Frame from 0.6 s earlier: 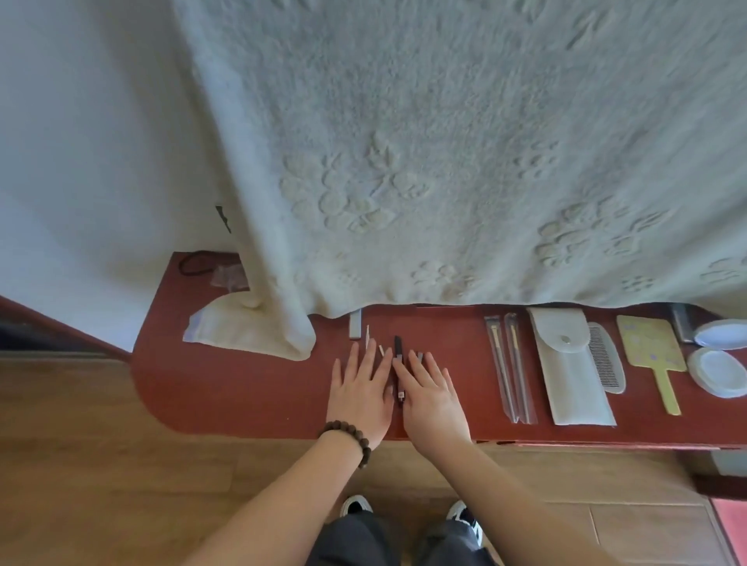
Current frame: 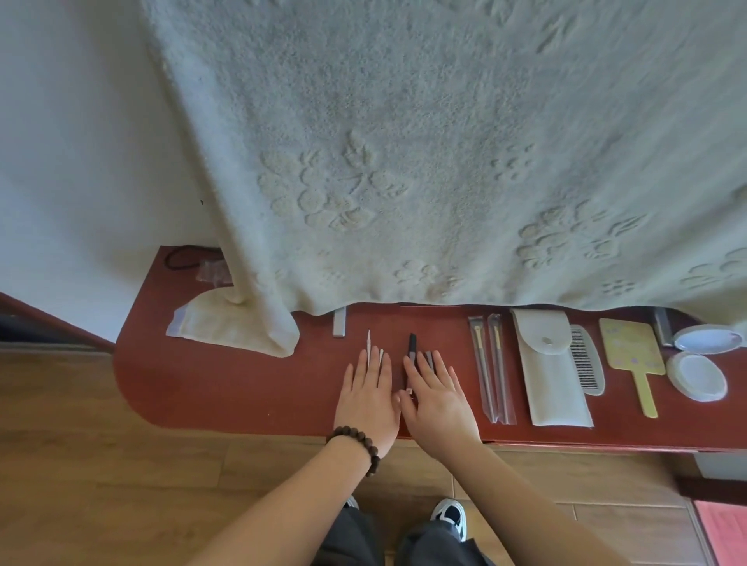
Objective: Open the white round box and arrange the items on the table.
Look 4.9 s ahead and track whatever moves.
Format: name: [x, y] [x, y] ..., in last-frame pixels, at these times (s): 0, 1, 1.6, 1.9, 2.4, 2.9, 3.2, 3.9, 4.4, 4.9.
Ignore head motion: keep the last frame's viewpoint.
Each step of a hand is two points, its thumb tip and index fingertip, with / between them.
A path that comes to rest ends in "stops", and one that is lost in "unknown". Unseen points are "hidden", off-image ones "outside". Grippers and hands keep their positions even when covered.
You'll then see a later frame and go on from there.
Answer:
thin white pencil: [369, 364] [409, 356] [411, 365] stops
small white cap: [382, 356] [428, 350] stops
dark makeup pen: [411, 364] [451, 355] [449, 356] stops
short dark pen cap: [430, 362] hidden hidden [461, 355] stops
left hand: [395, 383]/[385, 345] [434, 397]/[415, 352] [452, 406]/[431, 362] [459, 405]/[440, 358] [470, 411]/[457, 366] [468, 407]/[450, 359] [465, 413]/[445, 367] [463, 411]/[441, 367] [468, 409]/[450, 364] [497, 432]/[491, 390]
right hand: [402, 382]/[408, 349] [453, 377]/[459, 344] [438, 382]/[452, 347] [469, 382]/[481, 346] [476, 401]/[480, 363] [503, 397]/[510, 356] [527, 402]/[540, 369] [513, 402]/[530, 366] [515, 403]/[528, 365] [522, 425]/[502, 378]

